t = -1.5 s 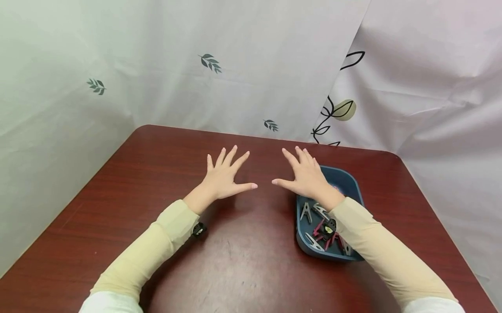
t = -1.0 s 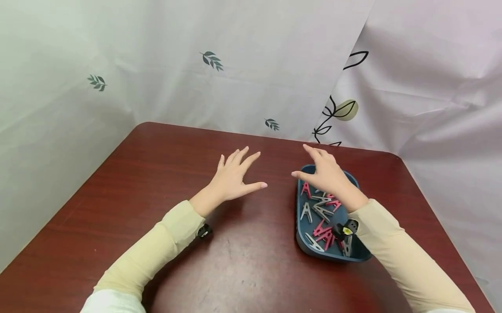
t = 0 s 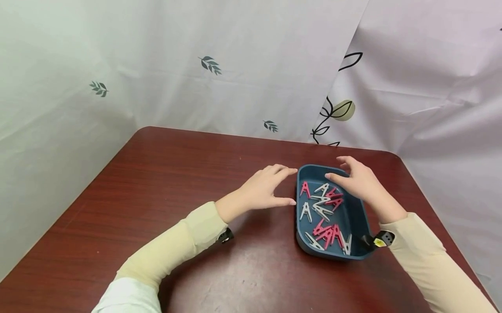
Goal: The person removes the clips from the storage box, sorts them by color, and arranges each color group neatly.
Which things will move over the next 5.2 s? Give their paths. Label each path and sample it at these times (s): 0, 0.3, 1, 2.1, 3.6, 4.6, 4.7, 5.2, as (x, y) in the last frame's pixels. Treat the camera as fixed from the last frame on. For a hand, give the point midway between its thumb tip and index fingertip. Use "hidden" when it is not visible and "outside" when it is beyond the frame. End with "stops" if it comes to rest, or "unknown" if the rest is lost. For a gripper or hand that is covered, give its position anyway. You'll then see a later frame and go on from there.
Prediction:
white clothespin: (306, 211) (306, 211) (306, 211) (306, 211) (309, 209) (311, 182) (309, 180) (290, 173)

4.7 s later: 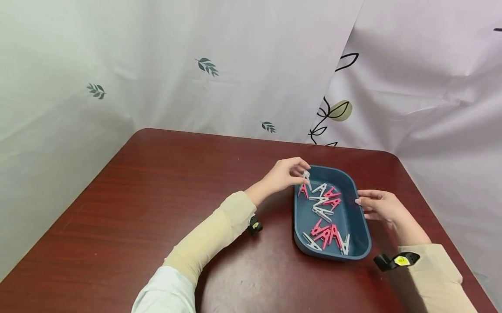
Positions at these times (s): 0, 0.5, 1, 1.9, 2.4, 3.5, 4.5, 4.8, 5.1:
white clothespin: (306, 180) (287, 174) (276, 182) (273, 187) stops
left hand: (308, 176) (289, 168) (276, 175) (272, 181) (271, 180) (296, 171) (326, 202) (326, 207) (323, 210)

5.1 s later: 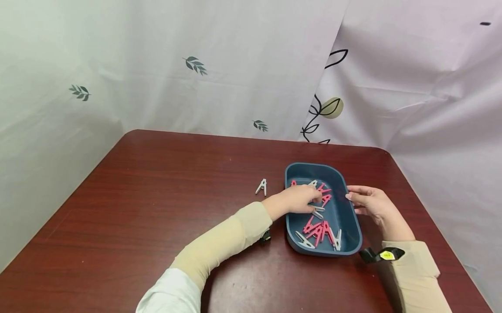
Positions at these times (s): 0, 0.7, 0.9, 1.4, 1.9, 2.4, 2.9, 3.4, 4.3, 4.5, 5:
white clothespin: (317, 211) (315, 210) (315, 211) (316, 211) (320, 208) (318, 198) (306, 189) (286, 179) (250, 179) (247, 182) (246, 184)
left hand: (316, 209) (310, 213) (309, 213) (311, 213) (317, 210) (315, 200) (303, 187) (286, 171) (250, 173) (247, 176) (246, 178)

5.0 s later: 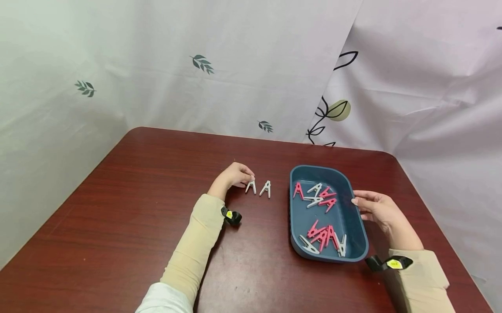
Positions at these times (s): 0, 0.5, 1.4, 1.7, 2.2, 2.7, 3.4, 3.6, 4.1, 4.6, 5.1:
white clothespin: (314, 201) (314, 201) (314, 201) (314, 201) (314, 201) (314, 201) (314, 201) (318, 199) (318, 201) (323, 197) (317, 179)
left hand: (250, 179) (250, 179) (262, 165) (276, 168) (295, 175) (309, 191) (318, 201) (317, 200) (315, 201) (319, 198) (314, 180)

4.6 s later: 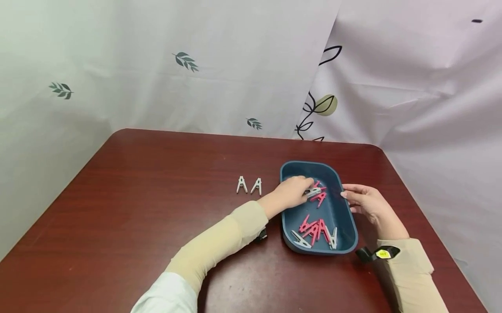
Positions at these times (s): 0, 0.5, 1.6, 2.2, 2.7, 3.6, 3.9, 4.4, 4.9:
white clothespin: (313, 192) (306, 175) (286, 184) (267, 181) (245, 177) (228, 182) stops
left hand: (309, 194) (304, 176) (285, 183) (269, 177) (245, 172) (227, 179) (224, 180) stops

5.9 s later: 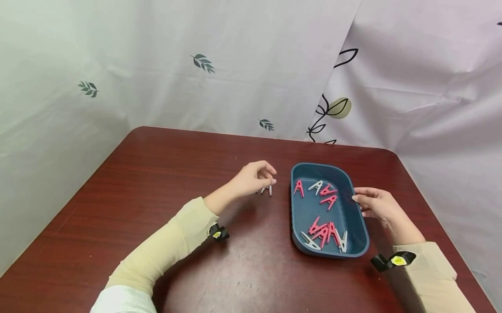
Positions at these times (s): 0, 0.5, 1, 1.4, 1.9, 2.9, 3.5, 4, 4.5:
white clothespin: (311, 242) (311, 242) (311, 242) (311, 242) (315, 245) (315, 241) (320, 233) (322, 217) (317, 210)
left hand: (272, 179) (302, 204) (318, 231) (318, 248) (314, 246) (311, 242) (319, 236) (322, 220) (318, 208)

